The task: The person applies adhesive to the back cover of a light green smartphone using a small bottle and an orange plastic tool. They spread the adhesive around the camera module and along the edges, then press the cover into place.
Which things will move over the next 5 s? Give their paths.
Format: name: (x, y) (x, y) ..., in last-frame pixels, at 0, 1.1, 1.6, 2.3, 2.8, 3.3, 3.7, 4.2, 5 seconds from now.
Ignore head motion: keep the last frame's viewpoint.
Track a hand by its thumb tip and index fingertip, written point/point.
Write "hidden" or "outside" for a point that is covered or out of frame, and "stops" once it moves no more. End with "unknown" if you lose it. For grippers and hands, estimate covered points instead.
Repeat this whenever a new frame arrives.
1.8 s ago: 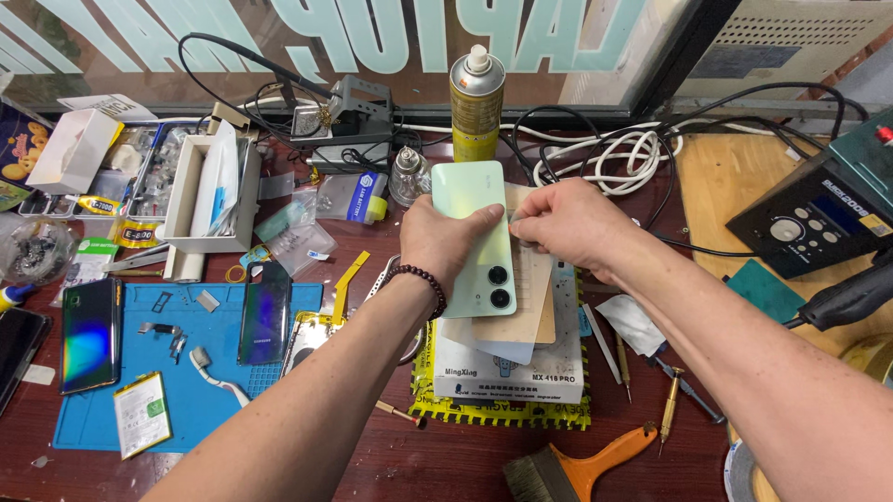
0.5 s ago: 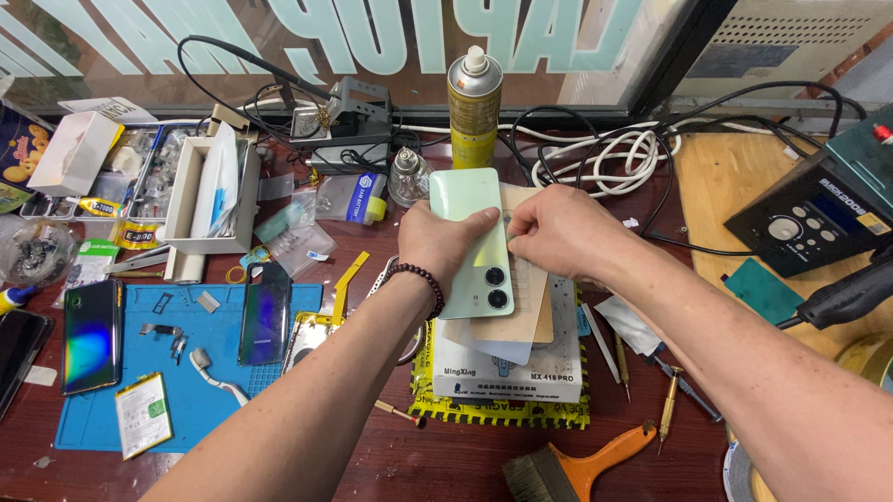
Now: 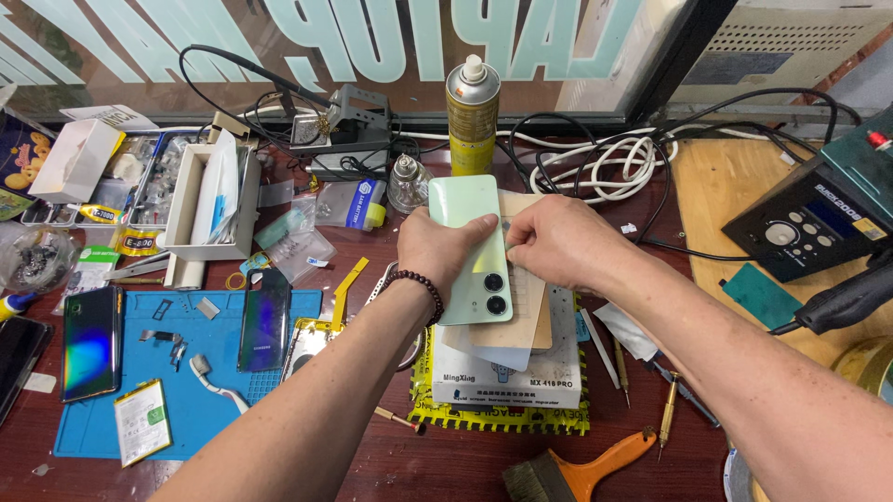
left hand: (492, 220)/(461, 222) (492, 220)/(462, 222) (493, 221)/(461, 222) (492, 222)/(461, 221) (493, 221)/(461, 222) (492, 221)/(459, 221) (492, 221)/(461, 220) (492, 222)/(458, 221) (477, 210)/(476, 209)
right hand: (514, 258)/(515, 252) (516, 265)/(517, 259) (517, 269)/(516, 264) (520, 274)/(516, 271) (518, 279)/(515, 277) (521, 285)/(518, 279) (524, 288)/(520, 286) (524, 291)/(521, 289) (522, 283)/(526, 287)

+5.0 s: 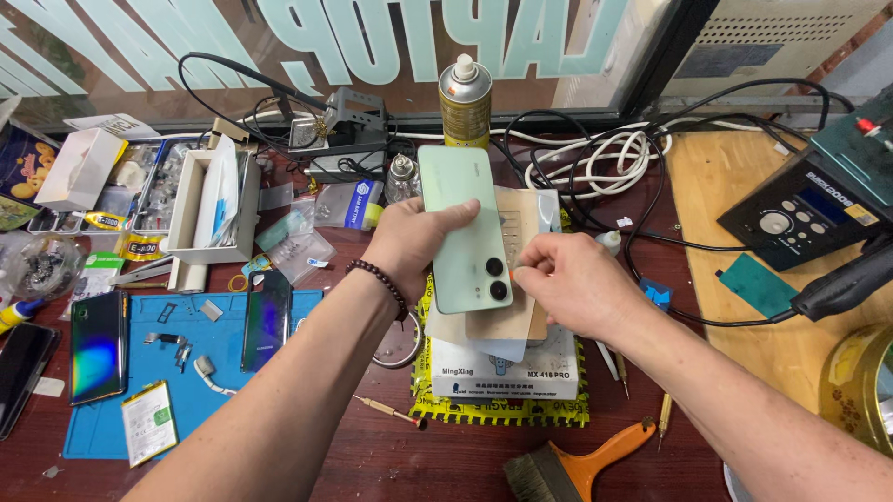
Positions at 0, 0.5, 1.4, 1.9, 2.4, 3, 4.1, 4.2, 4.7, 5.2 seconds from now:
light green smartphone: (465, 229) (479, 192) (466, 194) (467, 194) (467, 195) (468, 195) (443, 208) (437, 206) stops
small translucent squeeze bottle: (607, 244) (607, 244) hidden hidden hidden hidden (613, 231) (639, 211) (571, 229) (570, 227)
left hand: (472, 205)/(472, 205) (501, 218)/(493, 197) (494, 201)/(481, 193) (495, 202)/(479, 193) unknown
right hand: (519, 276)/(523, 280) (527, 241)/(529, 246) (516, 246)/(517, 248) (517, 250)/(517, 251) (517, 253)/(518, 254) (519, 257)/(518, 256) (600, 242)/(616, 219) (618, 226)/(635, 198) (565, 244)/(565, 205) (564, 240)/(567, 203)

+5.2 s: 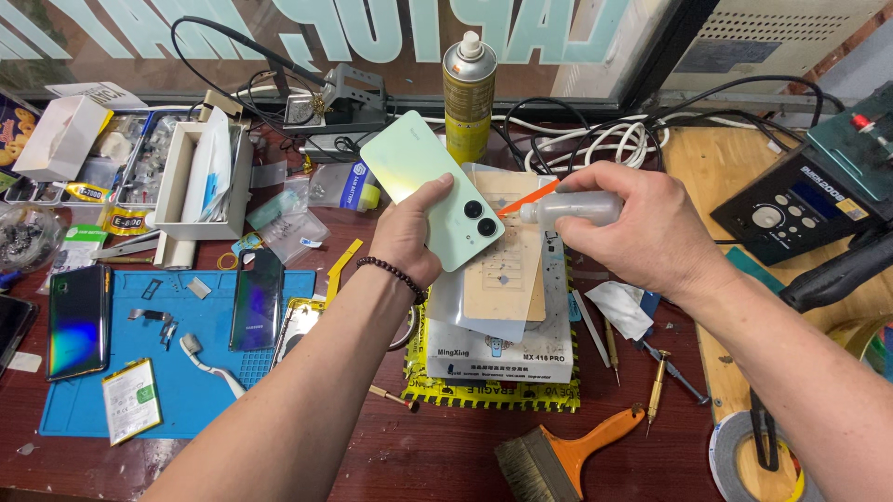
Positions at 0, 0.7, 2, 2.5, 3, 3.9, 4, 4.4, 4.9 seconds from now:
thin orange plastic tool: (529, 198) (529, 198) (529, 198) (529, 198) (529, 198) (529, 198) (529, 198) (529, 198) (510, 221)
small translucent squeeze bottle: (573, 211) (576, 213) (533, 254) (544, 246) (564, 230) (645, 200) (643, 217) (613, 237) (613, 237)
right hand: (566, 224)/(569, 188) (567, 230)/(571, 197) (526, 269)/(521, 236) (538, 261)/(534, 226) (561, 245)/(555, 215) (642, 205)/(639, 186) (626, 226)/(640, 203) (628, 241)/(640, 195) (512, 226)/(504, 214)

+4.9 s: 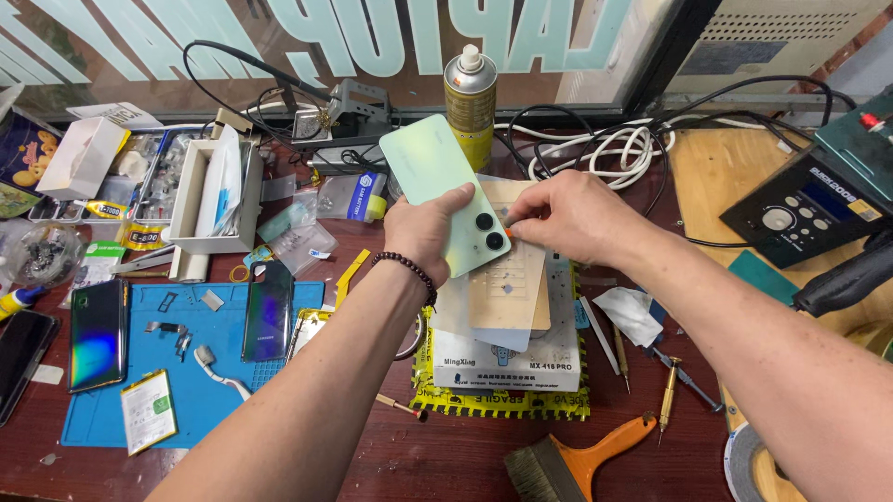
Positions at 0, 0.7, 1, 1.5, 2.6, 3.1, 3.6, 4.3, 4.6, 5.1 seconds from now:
light green smartphone: (445, 195) (446, 196) (447, 195) (445, 196) (445, 195) (439, 185) (444, 187) (479, 224) (467, 227) (468, 228)
thin orange plastic tool: (509, 231) hidden hidden hidden hidden (518, 224) (573, 166) (573, 166) (573, 166) (545, 181)
left hand: (468, 188)/(451, 181) (468, 186)/(450, 177) (470, 186)/(452, 178) (469, 186)/(450, 179) (469, 186)/(449, 179) (446, 177)/(445, 165) (432, 180)/(450, 173) (459, 193)/(430, 145) (518, 266)/(519, 185) (515, 268)/(520, 190)
right hand: (517, 233)/(508, 221) (514, 236)/(512, 231) (517, 237)/(516, 234) (517, 236)/(518, 232) (517, 243)/(520, 238) (523, 233)/(524, 205) (586, 197)/(570, 194) (530, 228)/(524, 223) (547, 208)/(546, 189) (556, 184)/(549, 174)

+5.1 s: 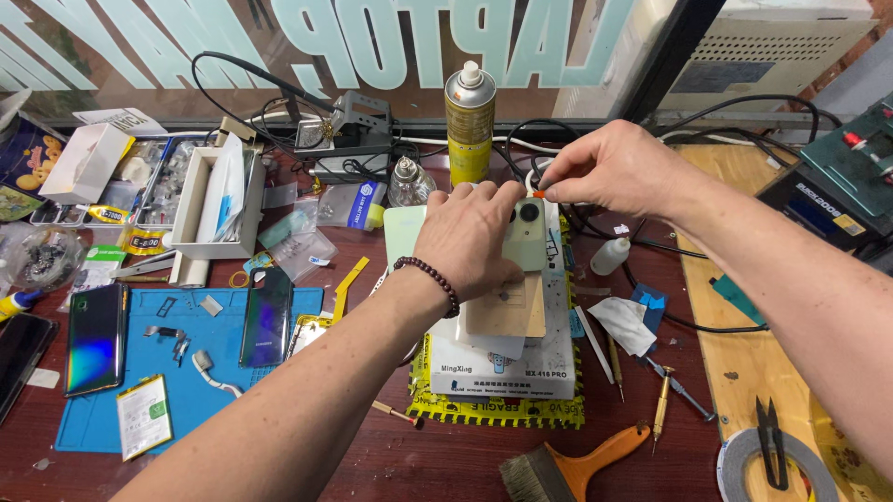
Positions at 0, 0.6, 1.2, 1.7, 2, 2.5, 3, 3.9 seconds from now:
right hand: (553, 197)/(545, 187) (546, 197)/(536, 196) stops

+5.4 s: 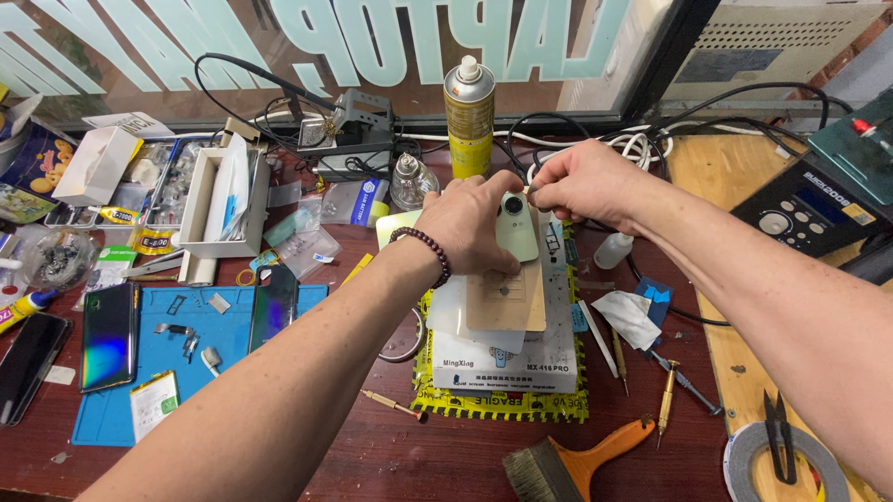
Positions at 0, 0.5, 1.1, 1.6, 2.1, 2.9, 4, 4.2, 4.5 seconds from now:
right hand: (533, 204)/(535, 204) (535, 209)/(535, 208) (535, 211)/(535, 211) (536, 213)/(536, 213) (537, 215)/(537, 214) (539, 217)/(536, 218) (539, 225)/(540, 225) stops

